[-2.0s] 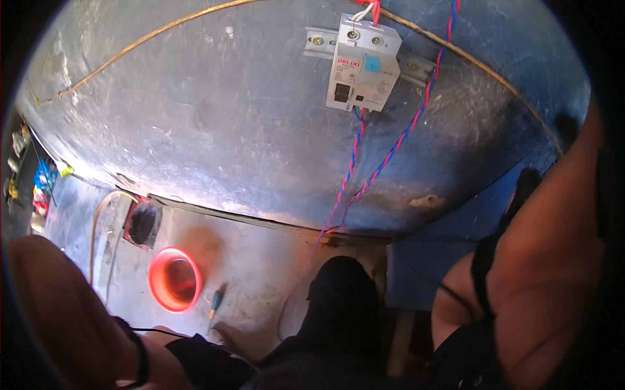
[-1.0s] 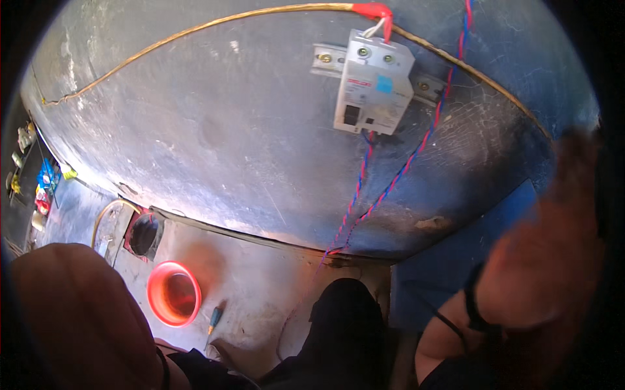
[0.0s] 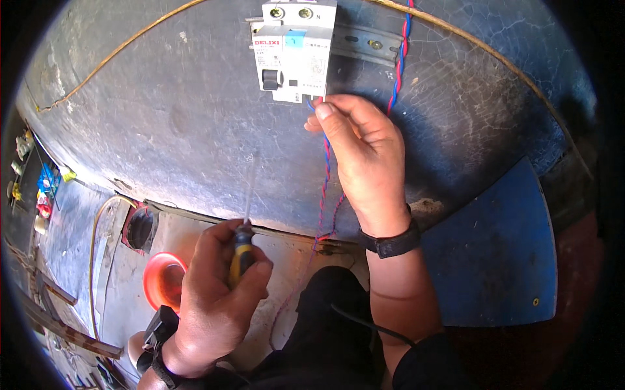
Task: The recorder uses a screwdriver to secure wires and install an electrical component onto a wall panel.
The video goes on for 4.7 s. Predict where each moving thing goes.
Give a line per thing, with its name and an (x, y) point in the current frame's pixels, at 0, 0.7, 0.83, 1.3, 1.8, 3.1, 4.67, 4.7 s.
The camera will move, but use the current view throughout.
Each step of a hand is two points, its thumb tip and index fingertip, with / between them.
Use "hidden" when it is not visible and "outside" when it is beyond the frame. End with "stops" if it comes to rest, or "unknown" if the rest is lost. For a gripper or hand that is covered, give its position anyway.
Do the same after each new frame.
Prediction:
black and yellow screwdriver: (245, 232) (281, 171) (275, 181) (271, 175) (273, 173) (265, 179) (164, 247) (163, 248)
red and blue twisted wire: (318, 234) (315, 233) (316, 233) (316, 233) (314, 238) (311, 237) (316, 219) (318, 219)
left hand: (262, 261)/(247, 229) (271, 188)/(281, 169) (253, 182)/(295, 168) (272, 211)/(268, 155) (270, 165)/(279, 149) (253, 161)/(264, 147) (163, 268)/(167, 233) (163, 267)/(166, 232)
right hand: (323, 109)/(318, 108) (314, 102)/(307, 102) (318, 103)/(312, 101) (317, 104)/(311, 103) (316, 105)/(312, 105) (320, 104)/(310, 99) (296, 103)/(294, 107) (297, 102)/(295, 107)

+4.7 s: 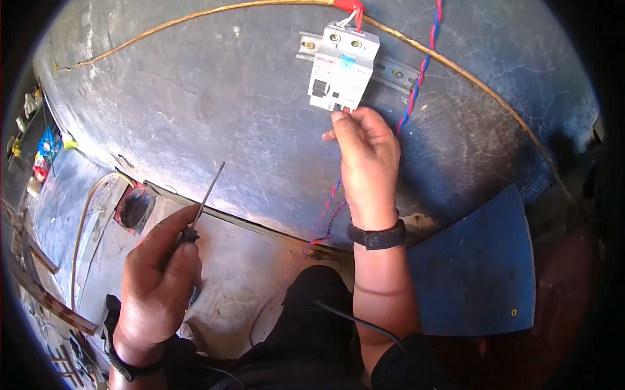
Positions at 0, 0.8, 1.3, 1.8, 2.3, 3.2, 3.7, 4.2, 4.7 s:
black and yellow screwdriver: (191, 230) (135, 272) (138, 309) (130, 309) (141, 321) (57, 284) (75, 328) (103, 360) (119, 389)
red and blue twisted wire: (320, 224) (329, 221) (352, 228) (260, 316) (260, 316) (260, 316) (260, 316) (260, 316) (264, 368)
left hand: (191, 249)/(194, 215) (135, 288)/(129, 262) (137, 317)/(132, 299) (129, 316)/(128, 300) (137, 333)/(140, 316) (50, 283)/(53, 277) (71, 337)/(74, 330) (101, 374)/(103, 361) outside/(114, 388)
right hand: (338, 114)/(334, 118) (345, 145)/(354, 127) (346, 162)/(355, 148) (388, 186)/(394, 179) (370, 243)/(377, 240) outside unknown

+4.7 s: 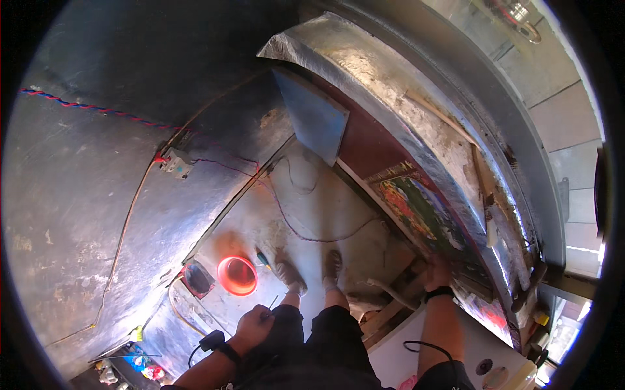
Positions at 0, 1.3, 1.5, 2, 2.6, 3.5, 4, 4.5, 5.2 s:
black and yellow screwdriver: (268, 311) (300, 307) (314, 326) (285, 287) (256, 228) (256, 172) (256, 141) (239, 139) (262, 115)
red and blue twisted wire: (322, 240) (366, 254) (354, 254) (365, 241) (338, 164) (312, 130) (290, 134) (282, 160) (291, 152)
left hand: (272, 319)/(268, 315) (319, 316)/(320, 304) (340, 328)/(342, 314) (298, 291)/(297, 281) (271, 226)/(278, 225) (269, 161)/(271, 151) (267, 132)/(267, 127) (253, 132)/(255, 134) (256, 91)/(257, 99)
right hand: (433, 256)/(435, 253) (460, 279)/(444, 279) (436, 302)/(438, 286) (455, 263)/(446, 256) (364, 221)/(382, 175) (275, 126)/(274, 116) (262, 105)/(264, 98) (300, 104)/(294, 98) (360, 134)/(355, 127)

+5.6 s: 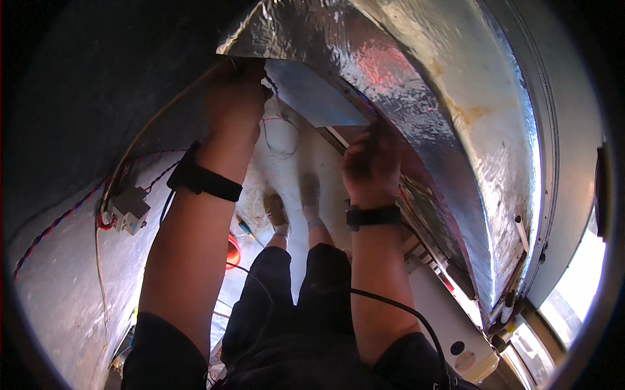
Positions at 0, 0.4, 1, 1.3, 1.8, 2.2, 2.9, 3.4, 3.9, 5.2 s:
black and yellow screwdriver: (244, 84) (242, 63) (235, 67) (239, 92) (249, 191) (398, 138) (476, 68) (479, 17) stops
red and blue twisted wire: (361, 97) (360, 82) (333, 73) (308, 92) (329, 158) (338, 229) (338, 249) (338, 295) (361, 302) (327, 298)
left hand: (260, 64)/(263, 69) (263, 57)/(268, 63) (256, 59)/(260, 73) (257, 89)/(251, 86) (256, 199)/(255, 173) (318, 123)/(409, 101) (517, 88)/(570, 90) (333, 281)/(371, 263) (331, 322)/(329, 316) (315, 312)/(314, 308)
right hand: (388, 128)/(383, 120) (385, 128)/(380, 123) (387, 132)/(381, 123) (388, 138)/(382, 128) (370, 179)/(365, 176) (369, 238)/(364, 235) (360, 280)/(357, 278) (361, 295)/(349, 293) (362, 315)/(347, 313) (335, 321)/(332, 317)

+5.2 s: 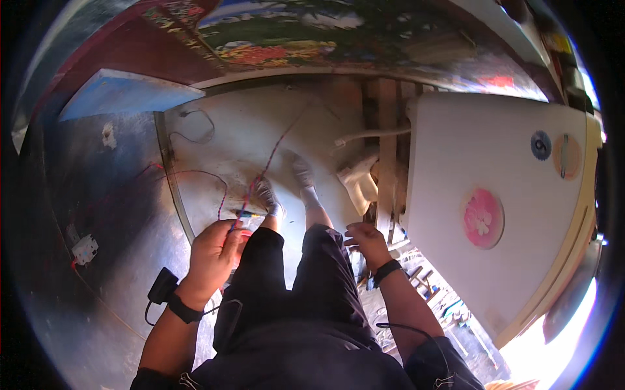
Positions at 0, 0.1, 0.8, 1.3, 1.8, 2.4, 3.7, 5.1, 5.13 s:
green and orange screwdriver: (246, 214) (246, 214) (246, 214) (246, 214) (238, 216) hidden hidden (106, 158) (101, 160)
red and blue twisted wire: (244, 207) (247, 211) (209, 194) (203, 166) (215, 116) (194, 100) (165, 91) (159, 126) (158, 128)
left hand: (239, 233)/(239, 228) (244, 233)/(244, 228) (223, 244)/(214, 237) (244, 239)/(240, 234) (247, 219)/(241, 215) (245, 210)/(240, 209) (175, 130)/(169, 125) (102, 163)/(96, 162) (95, 170)/(89, 168)
right hand: (349, 231)/(347, 229) (331, 226)/(330, 217) (227, 190)/(227, 186) (234, 140)/(232, 136) (273, 13)/(268, 5) (207, 28)/(209, 23) (181, 39)/(184, 38) (154, 109)/(159, 106) (150, 113)/(156, 110)

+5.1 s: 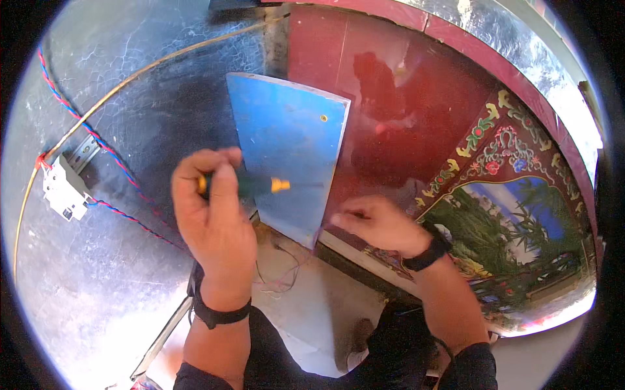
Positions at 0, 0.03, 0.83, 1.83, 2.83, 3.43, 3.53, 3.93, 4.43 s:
green and orange screwdriver: (256, 185) (255, 177) (268, 195) (255, 181) (259, 187) (255, 183) stops
red and blue twisted wire: (317, 239) (316, 239) (303, 186) (302, 174) stops
left hand: (239, 180)/(236, 166) (229, 171)/(225, 156) (261, 236)/(252, 214) (246, 211)/(227, 182) (249, 220)/(236, 201) (246, 212)/(228, 190) (252, 217)/(235, 188) (243, 207)/(225, 185) (235, 209)/(230, 189)
right hand: (340, 217)/(337, 218) (334, 215)/(330, 219) (294, 152)/(280, 169) (297, 138)/(282, 151) stops

